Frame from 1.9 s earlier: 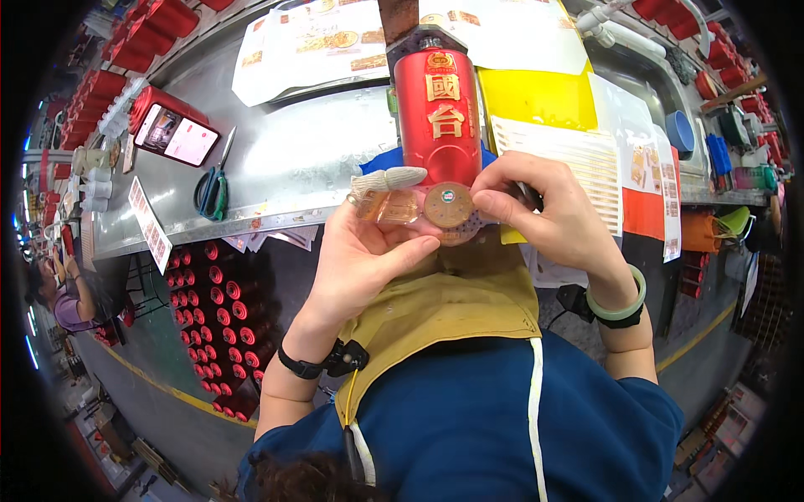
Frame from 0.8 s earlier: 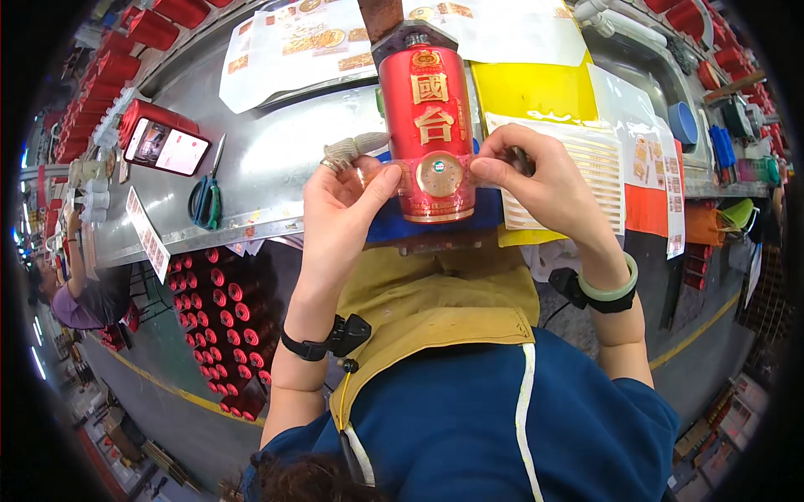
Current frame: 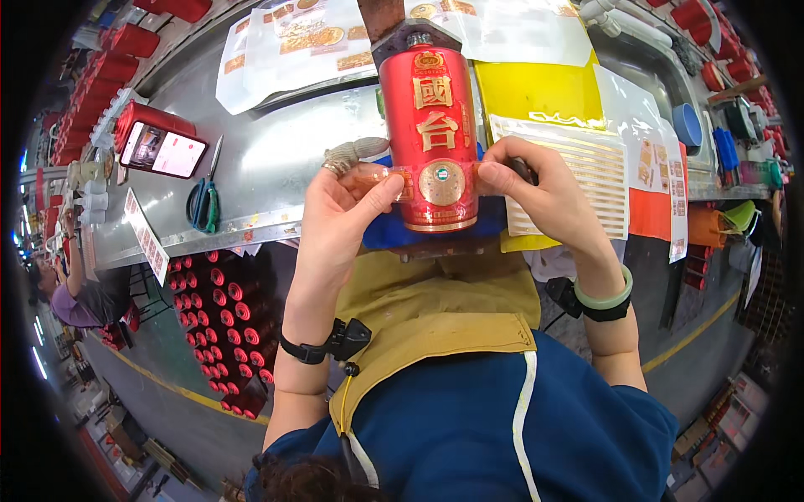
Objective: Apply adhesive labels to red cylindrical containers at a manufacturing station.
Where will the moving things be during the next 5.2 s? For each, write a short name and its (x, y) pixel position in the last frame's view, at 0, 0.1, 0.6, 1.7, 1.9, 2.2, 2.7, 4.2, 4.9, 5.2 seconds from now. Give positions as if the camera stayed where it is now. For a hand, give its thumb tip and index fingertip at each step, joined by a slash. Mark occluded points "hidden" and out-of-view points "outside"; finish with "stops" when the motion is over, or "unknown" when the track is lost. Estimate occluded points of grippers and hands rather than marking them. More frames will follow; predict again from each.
dark green scraper: (521, 171) (519, 171) (519, 172) (519, 170) (519, 170) (519, 169) (521, 170) (529, 141) (542, 159) (517, 193)
right hand: (478, 170)/(479, 176) (477, 170)/(479, 176) (475, 170)/(478, 176) (476, 172)/(480, 176) (476, 173)/(481, 177) (476, 172)/(481, 177) (475, 174)/(481, 173) (532, 152)/(535, 102) (557, 157)/(531, 131) (517, 177)/(515, 152)

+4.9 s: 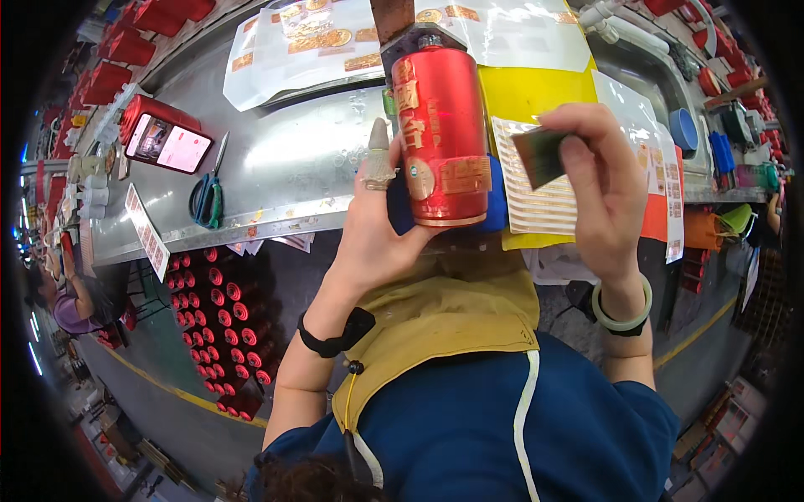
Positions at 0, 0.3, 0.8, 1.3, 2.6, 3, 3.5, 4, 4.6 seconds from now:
dark green scraper: (545, 156) (519, 192) (503, 206) (522, 186) (520, 187) (516, 186) (517, 184) (499, 183) (492, 189)
left hand: (440, 220)/(394, 134) (431, 221)/(405, 139) (438, 222)/(402, 131) (426, 181)/(397, 111) (431, 178)/(400, 114) (432, 179)/(397, 115) (434, 181)/(399, 117) (426, 173)/(395, 118) (424, 173)/(380, 116)
right hand: (560, 155)/(535, 129) (520, 176)/(518, 152) (497, 174)/(496, 163) (486, 171)/(509, 168) (484, 173)/(508, 169) (480, 174)/(503, 170) (488, 169)/(507, 169) (470, 175)/(491, 165) (499, 173)/(503, 153)

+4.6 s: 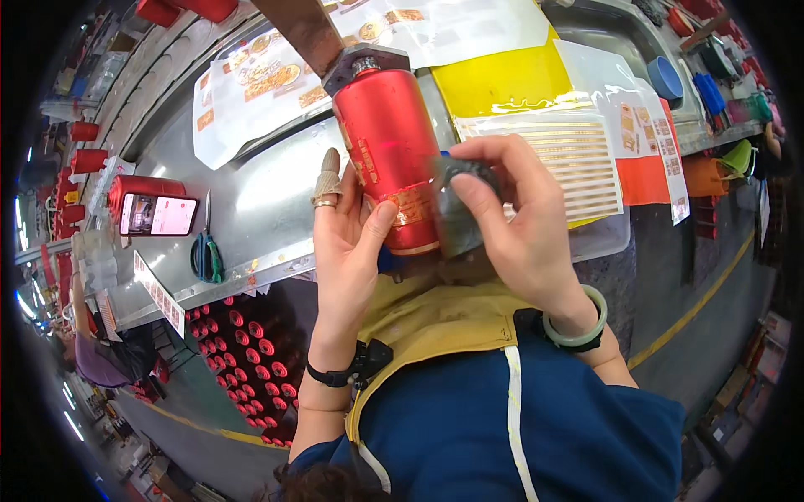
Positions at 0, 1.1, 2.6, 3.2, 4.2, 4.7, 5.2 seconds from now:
gold label strip with round seal: (407, 206) (405, 199) (403, 201) (421, 196) (415, 199) stops
dark green scraper: (462, 201) (494, 185) (491, 216) (489, 211) (494, 197) (490, 199) (467, 238)
left hand: (390, 201)/(339, 149) (430, 217)/(348, 137) (446, 222)/(366, 122) (430, 241)/(352, 158) (409, 234)/(344, 172) (408, 225)/(358, 162) (414, 261)/(388, 228)
right hand: (467, 182)/(467, 160) (500, 167)/(484, 152) (489, 206)/(487, 187) (498, 224)/(481, 208) (481, 182)/(483, 146) (442, 213)/(464, 155) (475, 216)/(475, 192)

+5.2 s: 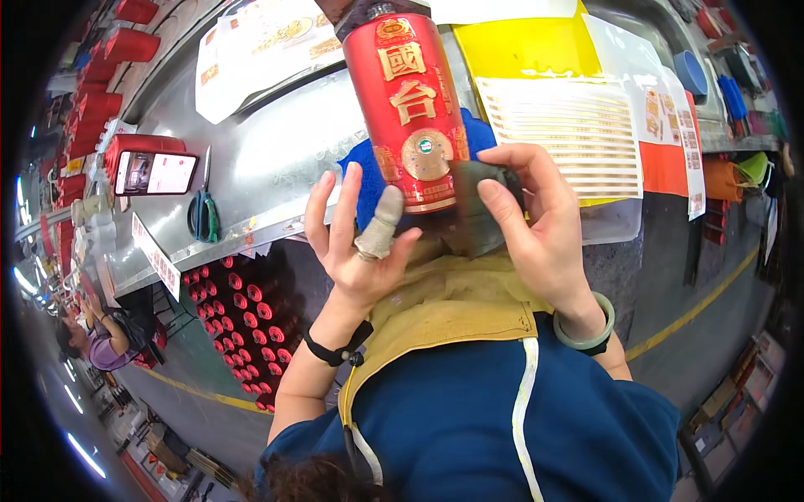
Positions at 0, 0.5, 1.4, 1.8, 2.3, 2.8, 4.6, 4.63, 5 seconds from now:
dark green scraper: (482, 203) (519, 166) (486, 164) (483, 167) (474, 175) (503, 141) stops
left hand: (422, 225)/(397, 188) (426, 193)/(363, 125) (395, 168)/(364, 93) (390, 171)/(365, 96) (400, 178)/(355, 117) (406, 177)/(382, 118) (381, 165)/(357, 127) (381, 165)/(357, 127) (384, 162)/(365, 146)
right hand: (492, 180)/(494, 155) (515, 146)/(515, 125) (434, 194)/(476, 95) (430, 195)/(460, 104) (436, 196)/(463, 103) (453, 148)/(458, 105) (444, 148)/(457, 101) stops

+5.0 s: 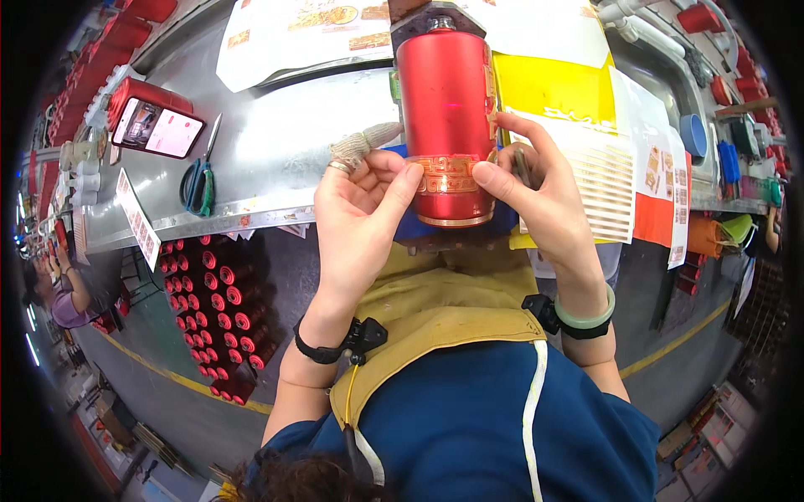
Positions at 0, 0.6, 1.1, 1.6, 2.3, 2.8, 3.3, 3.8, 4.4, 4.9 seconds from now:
gold label strip with round seal: (450, 174) (454, 173) (454, 173) (457, 173) (458, 174) (468, 175) (469, 172) (465, 172) (473, 172) (465, 173)
dark green scraper: (521, 168) (521, 167) (522, 167) (522, 163) (522, 157) (474, 208) (465, 113) (589, 120) (579, 144) (573, 143)
left hand: (413, 169)/(396, 149) (422, 162)/(406, 108) (420, 158)/(405, 110) (428, 157)/(416, 114) (466, 234)/(424, 153) (436, 214)/(411, 149) (455, 212)/(413, 142) (452, 210)/(438, 147) (453, 211)/(444, 151) (460, 214)/(451, 147)

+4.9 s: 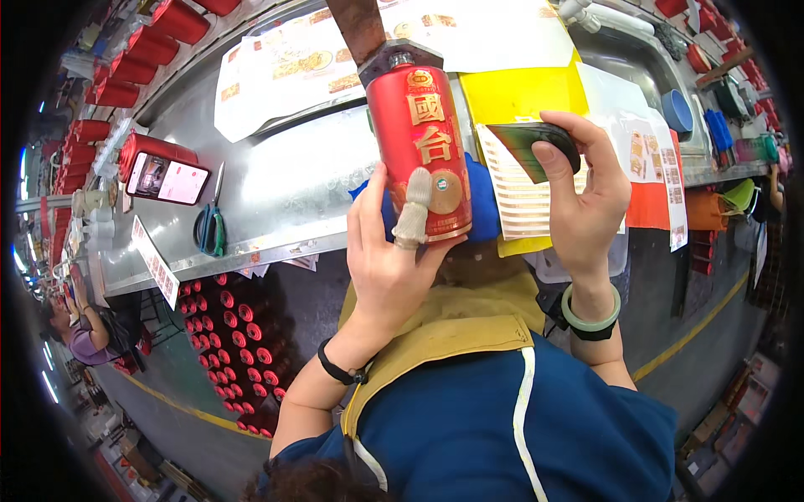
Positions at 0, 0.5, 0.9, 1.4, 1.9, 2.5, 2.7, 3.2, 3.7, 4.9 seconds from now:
gold label strip with round seal: (442, 192) (438, 192) (429, 193) (425, 193) (429, 194) (432, 192) (422, 197) (429, 192) (420, 192) (421, 193)
dark green scraper: (534, 147) (516, 139) (450, 249) (461, 123) (491, 121) (531, 121) (453, 166) (454, 169) (450, 166) (465, 178)
left hand: (446, 231)/(422, 171) (442, 226)/(458, 179) (432, 231)/(386, 175) (447, 234)/(387, 167) (438, 232)/(382, 166) (445, 219)/(455, 183) (432, 225)/(397, 170) (428, 229)/(396, 175) (437, 226)/(394, 170) (439, 224)/(386, 163)
right hand: (533, 143)/(545, 119) (515, 145)/(521, 121) (462, 264)/(446, 259) (465, 149)/(457, 137) (455, 246)/(439, 240) (524, 124)/(534, 98) (468, 197)/(451, 187) (476, 186)/(467, 171) (475, 188)/(461, 179) (463, 182)/(459, 159)

